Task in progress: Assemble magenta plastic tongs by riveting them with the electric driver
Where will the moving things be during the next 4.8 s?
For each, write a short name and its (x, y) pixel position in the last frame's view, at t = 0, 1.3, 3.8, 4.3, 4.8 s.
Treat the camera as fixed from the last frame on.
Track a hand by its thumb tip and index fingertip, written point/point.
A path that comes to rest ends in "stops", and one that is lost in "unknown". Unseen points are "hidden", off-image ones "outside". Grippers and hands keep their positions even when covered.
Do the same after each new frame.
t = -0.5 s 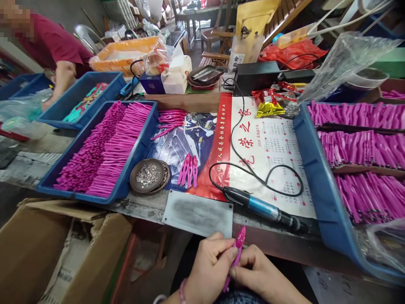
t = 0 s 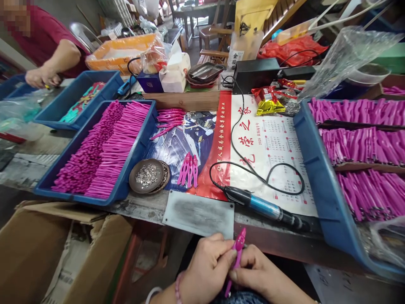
magenta plastic tongs: (237, 258) (229, 248) (248, 255) (249, 255) (251, 259)
blue and black electric driver: (267, 209) (267, 209) hidden hidden (302, 246)
left hand: (236, 251)/(229, 271) (227, 245)/(234, 239) (256, 255)/(258, 275) (257, 256)/(258, 276) (258, 263)/(261, 259)
right hand: (229, 278)/(249, 287) (251, 245)/(248, 246) unknown

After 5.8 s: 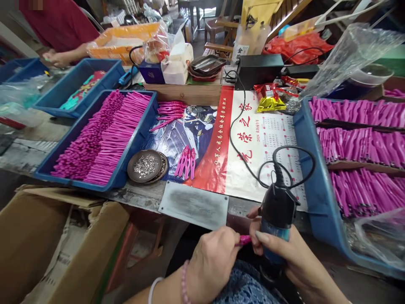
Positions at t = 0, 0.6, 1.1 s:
left hand: (238, 244)/(244, 243) (237, 247)/(234, 248) (234, 240)/(237, 243)

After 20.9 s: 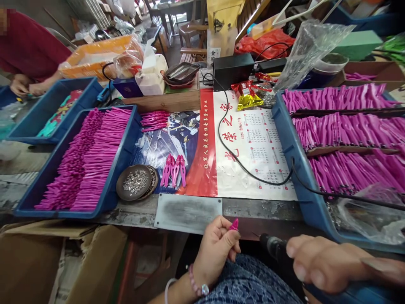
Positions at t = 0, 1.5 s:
magenta plastic tongs: (232, 231) (238, 258)
left hand: (238, 227)/(232, 233) (246, 241)/(246, 251)

